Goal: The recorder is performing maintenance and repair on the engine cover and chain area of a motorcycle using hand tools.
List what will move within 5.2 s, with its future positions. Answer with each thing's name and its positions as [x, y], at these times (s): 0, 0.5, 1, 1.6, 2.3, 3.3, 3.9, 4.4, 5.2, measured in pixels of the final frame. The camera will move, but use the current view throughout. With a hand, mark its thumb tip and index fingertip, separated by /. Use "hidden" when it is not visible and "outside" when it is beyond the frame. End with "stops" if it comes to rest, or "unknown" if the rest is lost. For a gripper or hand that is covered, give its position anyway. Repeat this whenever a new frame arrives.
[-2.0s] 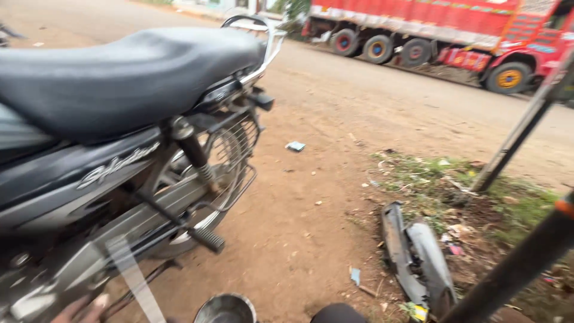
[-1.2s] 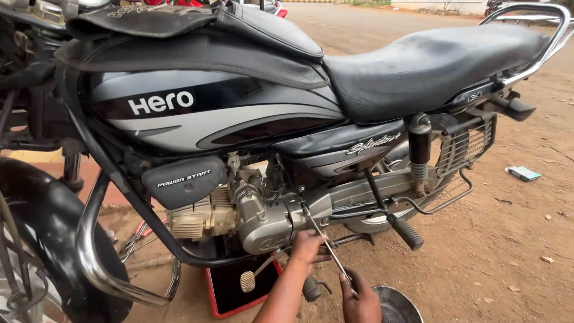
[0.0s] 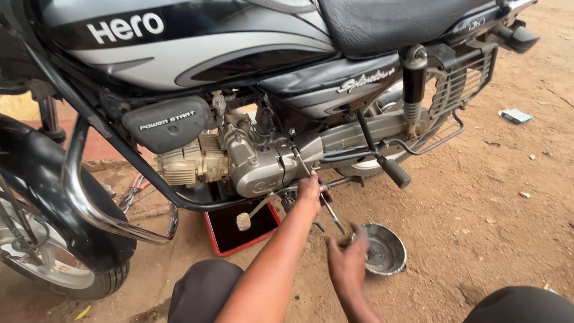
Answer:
right hand: [341, 231]/[348, 230] [334, 229]/[337, 225] [355, 231]/[350, 241] [347, 224]/[343, 232] [347, 219]/[336, 227] [337, 232]/[356, 220] [354, 224]/[340, 237] [351, 232]/[345, 237] [330, 208]/[334, 207]

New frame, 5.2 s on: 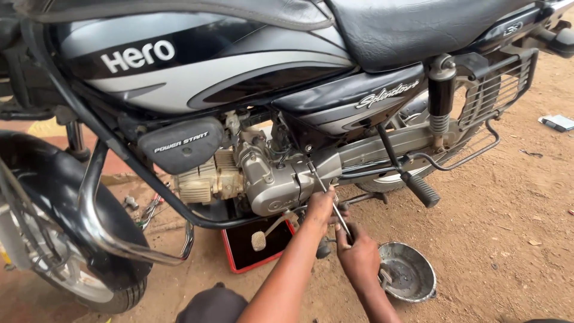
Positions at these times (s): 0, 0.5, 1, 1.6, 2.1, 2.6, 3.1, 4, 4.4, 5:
metal T-handle socket wrench: [333, 205] [333, 197] [331, 187] [365, 216] [348, 240] [330, 232] [327, 214] [325, 212] [324, 218] [327, 210]
left hand: [332, 187]/[337, 196] [341, 201]/[338, 197] [374, 220]/[370, 228] [382, 260]/[373, 209] [348, 263]/[334, 249] [327, 261]/[336, 240] [355, 267]/[346, 234] [363, 249]/[352, 252] [365, 255]/[352, 251] [357, 249]/[356, 237]
right hand: [338, 226]/[344, 224] [342, 233]/[343, 229] [363, 225]/[349, 227] [371, 233]/[367, 233] [356, 269]/[352, 272] [331, 254]/[333, 252] [336, 245]/[338, 238] [345, 237]/[335, 236] [338, 238]/[333, 236] [334, 246]/[332, 246]

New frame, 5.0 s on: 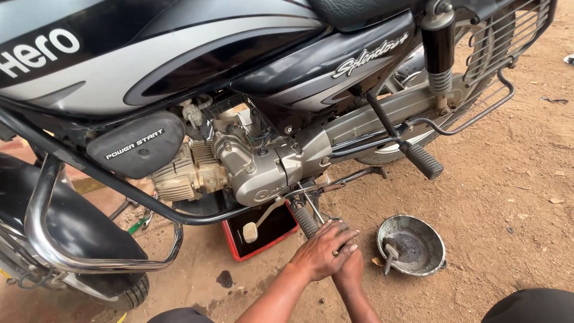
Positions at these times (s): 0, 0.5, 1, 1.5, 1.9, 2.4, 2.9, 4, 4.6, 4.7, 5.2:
metal T-handle socket wrench: [317, 213] [318, 210] [322, 213] [333, 225] [314, 294] [300, 307] [300, 307] hidden hidden hidden hidden
round metal bowl: [411, 246] [411, 246] [411, 246] [411, 246] [411, 246] [402, 246] [333, 266] [324, 274] stops
small black rubber cap: hidden hidden hidden hidden hidden hidden [417, 246] [407, 224] [394, 213] [396, 209] [402, 210]
left hand: [357, 250]/[357, 233] [360, 252]/[357, 228] [362, 240]/[353, 244] [349, 266]/[348, 225] [342, 259]/[340, 238] [345, 245]/[323, 248] [342, 241]/[328, 235] [342, 237]/[328, 238] [340, 239]/[326, 240] [340, 241]/[325, 241] [338, 249]/[326, 241]
right hand: [335, 243]/[333, 242] [336, 246]/[342, 233] [356, 235]/[341, 233] [344, 253]/[346, 245] outside/[327, 306] [415, 270]/[410, 283] [355, 275]/[355, 274] [410, 238]/[413, 235] [397, 228]/[393, 223] [406, 221]/[399, 218] [399, 155]/[409, 149]

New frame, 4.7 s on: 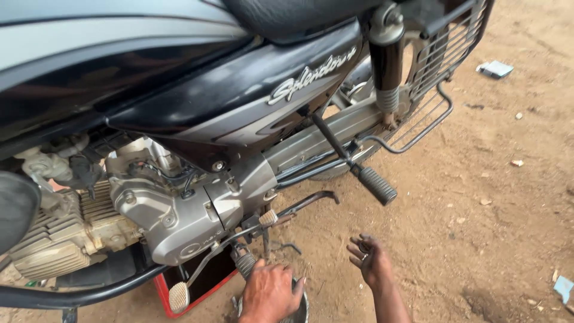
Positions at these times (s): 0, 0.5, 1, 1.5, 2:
small black rubber cap: [366, 243] [372, 242] [378, 241] [383, 240] hidden
left hand: [302, 282]/[285, 282] [301, 290]/[286, 280] [300, 289]/[281, 287] [301, 292]/[283, 288] [284, 300]/[273, 287]
right hand: [369, 239]/[361, 235] [364, 177]/[373, 168] [393, 175]/[385, 169] [389, 216]/[377, 222] [337, 185]/[338, 183]

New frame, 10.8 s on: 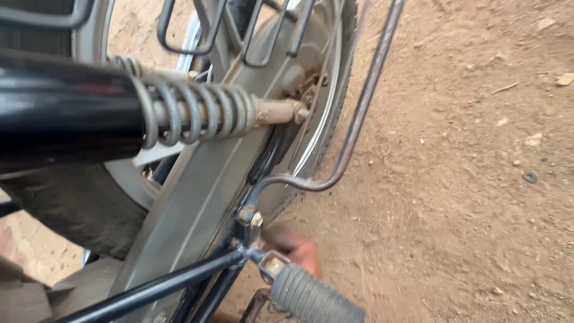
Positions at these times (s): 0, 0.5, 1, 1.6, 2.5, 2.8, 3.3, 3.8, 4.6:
right hand: [257, 256]/[257, 239] [304, 223]/[283, 231] [297, 223]/[292, 213] [287, 281]/[293, 272] outside outside outside unknown

